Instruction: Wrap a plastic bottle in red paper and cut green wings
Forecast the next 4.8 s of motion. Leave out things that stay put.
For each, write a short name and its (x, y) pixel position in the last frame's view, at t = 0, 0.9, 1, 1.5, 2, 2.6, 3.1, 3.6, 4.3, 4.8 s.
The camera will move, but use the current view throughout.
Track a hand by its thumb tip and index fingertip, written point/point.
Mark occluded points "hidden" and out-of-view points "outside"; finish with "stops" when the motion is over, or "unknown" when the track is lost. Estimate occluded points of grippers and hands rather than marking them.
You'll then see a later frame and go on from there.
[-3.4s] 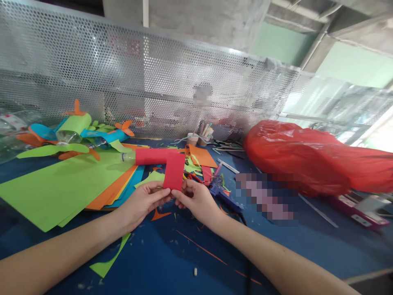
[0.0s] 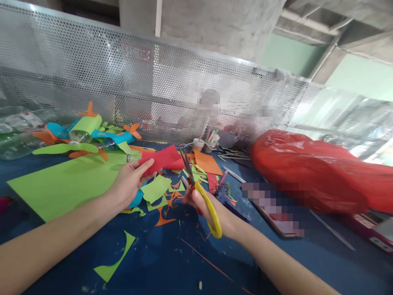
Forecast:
red paper piece: (158, 161) (165, 166) (165, 166) (165, 166) (164, 166) (163, 167) (159, 171) (161, 174) (170, 191) (168, 193)
scissors with yellow and red handles: (200, 197) (193, 201) (192, 201) (192, 201) (191, 201) (190, 201) (189, 200) (192, 199) (195, 189) (195, 190)
left hand: (156, 161)/(156, 159) (164, 165)/(165, 162) (164, 165)/(165, 164) (165, 166)/(166, 164) (164, 165)/(165, 164) (164, 166)/(165, 165) (164, 167)/(164, 166) (166, 169)/(165, 168) (176, 186)/(173, 182) (176, 203)/(176, 204)
right hand: (190, 188)/(185, 199) (179, 204)/(189, 213) (179, 203)/(190, 213) (179, 203)/(188, 212) (178, 204)/(191, 214) (179, 203)/(190, 215) (176, 201)/(186, 214) (178, 198)/(188, 213) (196, 190)/(202, 190) (179, 226)/(172, 206)

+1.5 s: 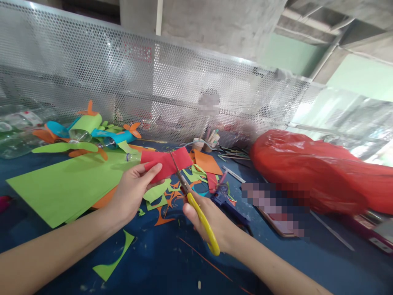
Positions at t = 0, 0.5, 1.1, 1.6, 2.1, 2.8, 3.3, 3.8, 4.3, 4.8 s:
red paper piece: (165, 166) (164, 166) (163, 166) (159, 170) (161, 174) (169, 191) (168, 192) (166, 192) (172, 192) (170, 191)
red paper piece: hidden hidden hidden hidden hidden hidden (168, 217) (185, 176) (169, 225) (173, 224)
scissors with yellow and red handles: (192, 201) (191, 201) (190, 200) (188, 199) (192, 198) (195, 189) stops
left hand: (165, 165)/(165, 164) (163, 165)/(164, 164) (163, 165)/(164, 164) (164, 166)/(164, 165) (166, 169)/(165, 168) (176, 186)/(173, 182) (176, 203)/(175, 204) (169, 196)/(174, 182) (167, 191)/(166, 192) (167, 229)/(167, 231)
right hand: (178, 202)/(188, 212) (178, 204)/(191, 213) (179, 202)/(189, 215) (176, 201)/(186, 214) (178, 197)/(187, 212) (196, 190)/(202, 190) (178, 226)/(172, 205) (196, 185)/(191, 182) (185, 220)/(170, 223) (182, 220)/(171, 221)

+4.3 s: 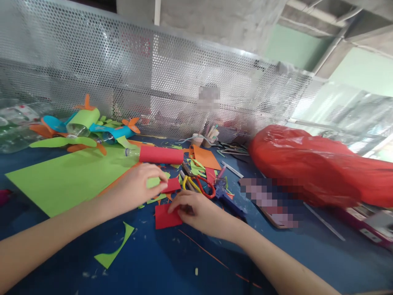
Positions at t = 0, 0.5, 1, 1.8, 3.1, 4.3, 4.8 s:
left hand: (165, 184)/(165, 185) (165, 220)/(166, 222) (165, 222)/(162, 226) (160, 220)/(165, 226) (160, 219)/(161, 222) stops
right hand: (183, 212)/(169, 215) (181, 212)/(170, 213) (173, 227)/(173, 225) (178, 220)/(174, 220) (174, 221)/(174, 225) (179, 219)/(178, 223) (179, 217)/(171, 222)

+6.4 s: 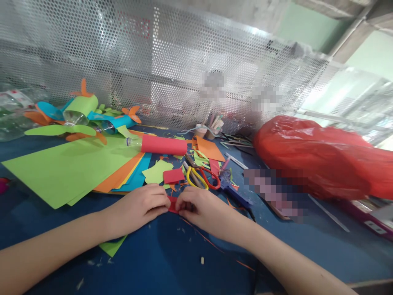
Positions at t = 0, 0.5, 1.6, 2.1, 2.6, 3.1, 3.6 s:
right hand: (185, 211)/(178, 212) (175, 211)/(178, 213) (181, 213)/(180, 216) (183, 210)/(180, 215) (184, 210)/(181, 213) (182, 211)/(181, 214) (180, 211)/(177, 212)

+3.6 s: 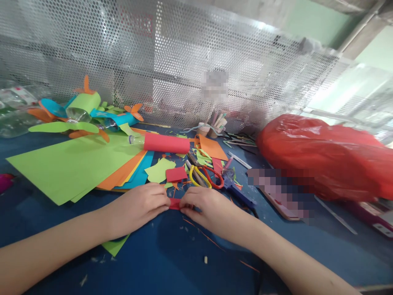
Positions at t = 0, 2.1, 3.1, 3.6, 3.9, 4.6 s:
red paper piece: (175, 203) (176, 202) (176, 201) (184, 203) (180, 199) (174, 185)
left hand: (168, 206)/(169, 211) (172, 201)/(176, 204) (171, 199)/(173, 204) (159, 217)/(174, 207) (159, 216)/(175, 207) (172, 183)/(172, 187)
right hand: (183, 210)/(181, 211) (183, 205)/(181, 208) (183, 203)/(179, 203) (182, 190)/(182, 211) (180, 204)/(180, 206) (177, 192)/(179, 200)

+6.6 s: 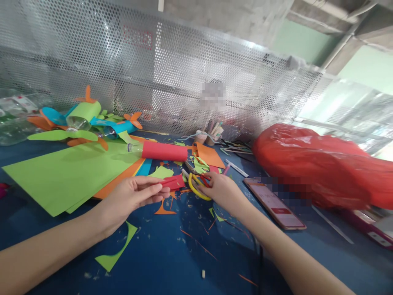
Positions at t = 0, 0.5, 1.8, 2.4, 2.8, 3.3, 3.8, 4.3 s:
red paper piece: (165, 182) (160, 171) (166, 172) (168, 171) (167, 171) (167, 172) (166, 174) (164, 185)
scissors with yellow and red handles: (198, 180) (212, 172) (191, 204) (190, 206) (192, 203) (190, 205) (191, 206) (200, 169)
left hand: (165, 184)/(166, 182) (158, 174)/(160, 170) (163, 176)/(164, 172) (163, 177)/(165, 172) (162, 176)/(165, 172) (163, 177)/(165, 172) (162, 178)/(165, 173) (164, 184)/(167, 185)
right hand: (200, 185)/(203, 179) (202, 172)/(192, 184) (179, 218)/(188, 216) (179, 225)/(182, 211) (184, 222)/(181, 208) (180, 222)/(181, 208) (180, 220)/(191, 220) (199, 175)/(205, 182)

